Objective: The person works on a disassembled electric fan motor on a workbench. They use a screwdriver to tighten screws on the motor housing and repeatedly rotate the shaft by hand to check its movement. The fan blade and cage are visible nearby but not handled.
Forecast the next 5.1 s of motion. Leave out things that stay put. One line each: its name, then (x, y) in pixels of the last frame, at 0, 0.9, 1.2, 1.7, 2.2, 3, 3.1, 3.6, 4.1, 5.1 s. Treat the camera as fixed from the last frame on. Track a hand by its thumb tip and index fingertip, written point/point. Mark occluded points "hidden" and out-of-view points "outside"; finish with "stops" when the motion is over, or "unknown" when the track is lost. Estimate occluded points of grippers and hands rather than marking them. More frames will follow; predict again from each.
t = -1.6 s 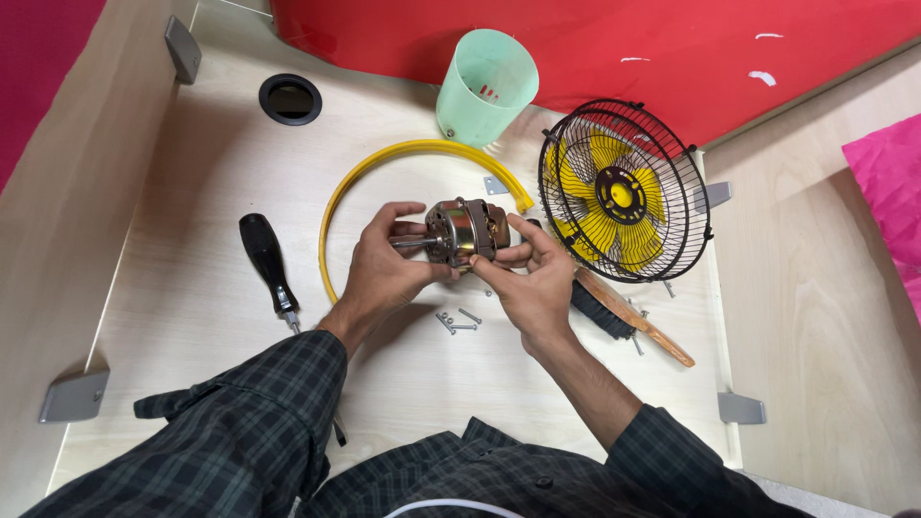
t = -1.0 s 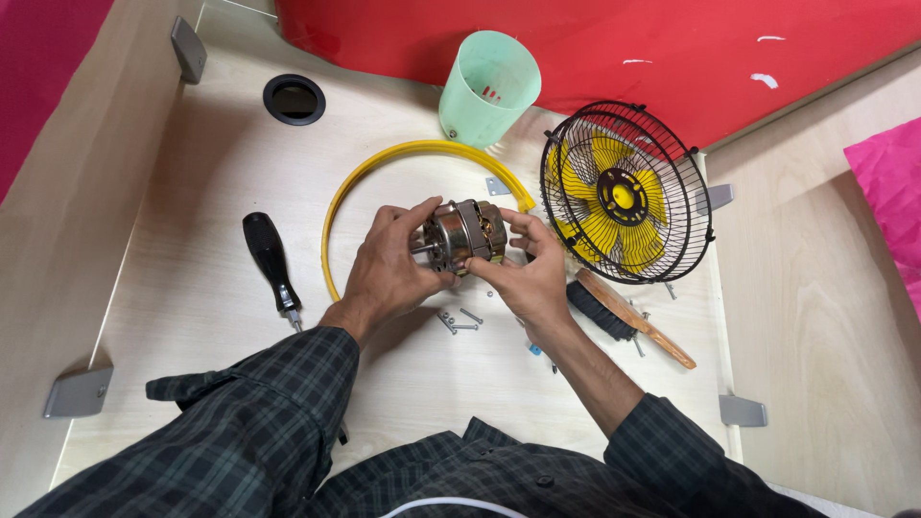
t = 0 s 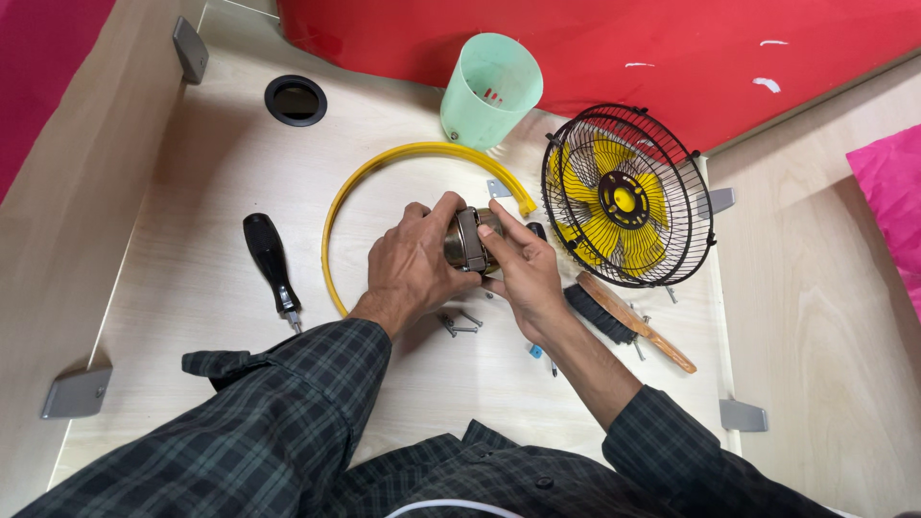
small metal nut: (489, 295) (489, 295) (489, 295) (489, 295) (489, 295) (490, 282) (493, 270) (480, 264) stops
left hand: (481, 283)/(464, 211) (480, 299)/(443, 206) (482, 295)/(443, 207) (484, 294)/(435, 198) (474, 288)/(437, 197) (472, 290)/(466, 203) (469, 289)/(464, 206) (475, 289)/(458, 206) (471, 286)/(458, 206) (451, 274)/(455, 202)
right hand: (485, 232)/(491, 204) (492, 223)/(482, 204) (491, 221)/(481, 204) (489, 220)/(478, 207) (523, 242)/(508, 237) (495, 283)/(489, 280) (504, 268)/(497, 266) (489, 266)/(480, 266) (486, 263)/(478, 264) (494, 264)/(484, 260)

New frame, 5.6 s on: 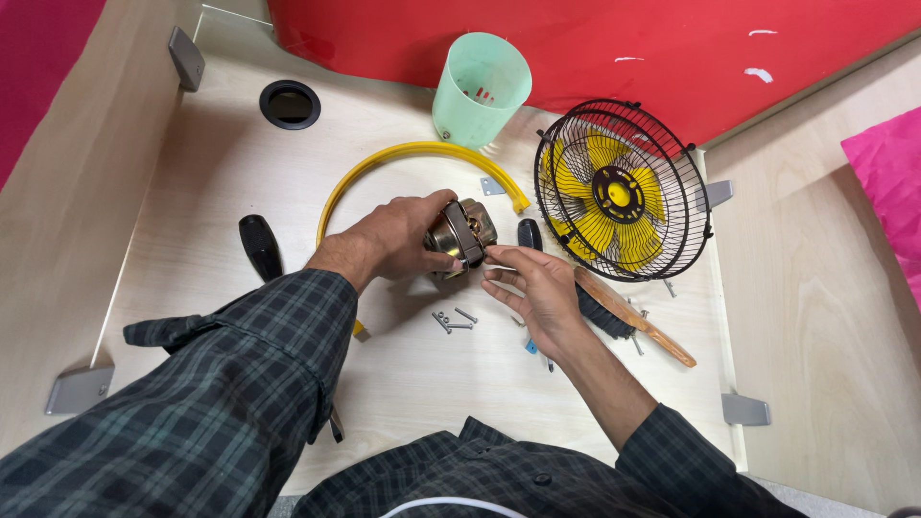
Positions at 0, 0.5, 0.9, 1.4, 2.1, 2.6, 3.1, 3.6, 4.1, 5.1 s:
right hand: (501, 255)/(487, 253) (494, 256)/(497, 249) (501, 258)/(490, 252) (499, 254)/(509, 250) (492, 253)/(490, 255) stops

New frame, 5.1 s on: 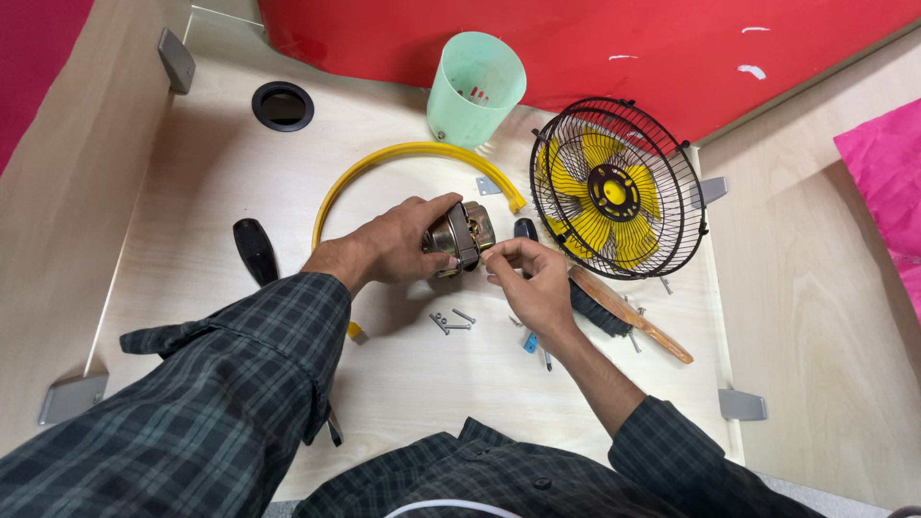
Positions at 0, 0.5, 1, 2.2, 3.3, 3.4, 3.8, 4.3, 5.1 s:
left hand: (451, 266)/(454, 199) (452, 264)/(452, 201) (452, 265)/(455, 199) (440, 273)/(486, 222) stops

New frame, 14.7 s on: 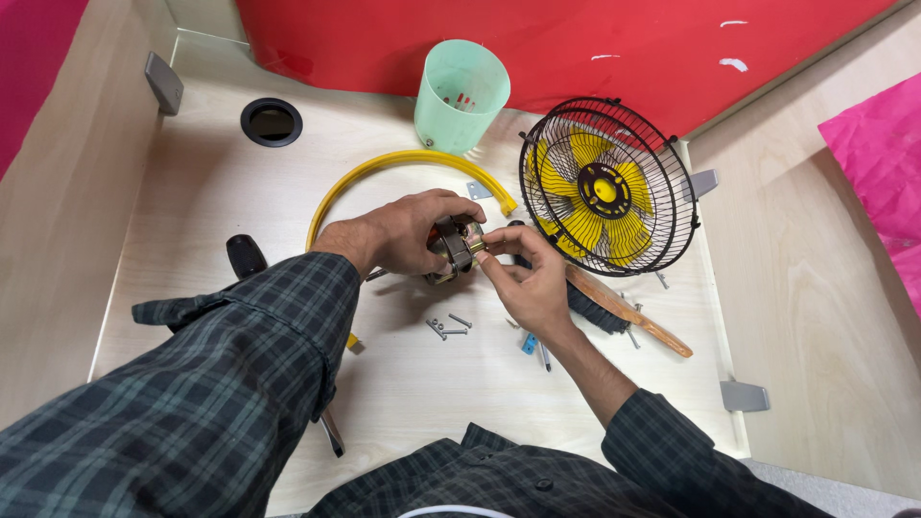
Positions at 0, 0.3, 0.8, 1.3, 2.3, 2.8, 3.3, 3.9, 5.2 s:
left hand: (445, 279)/(480, 223) (445, 279)/(481, 224) (444, 276)/(481, 223) (443, 275)/(483, 223) (444, 278)/(479, 225) (444, 266)/(477, 214) (450, 258)/(480, 212) (449, 269)/(470, 240) (458, 272)/(475, 246)
right hand: (480, 258)/(485, 242) (481, 258)/(485, 245) (480, 256)/(477, 268) (482, 259)/(486, 263) (478, 257)/(484, 266) (462, 275)/(486, 240) (464, 273)/(475, 262) (466, 275)/(475, 258) (497, 256)/(484, 260)

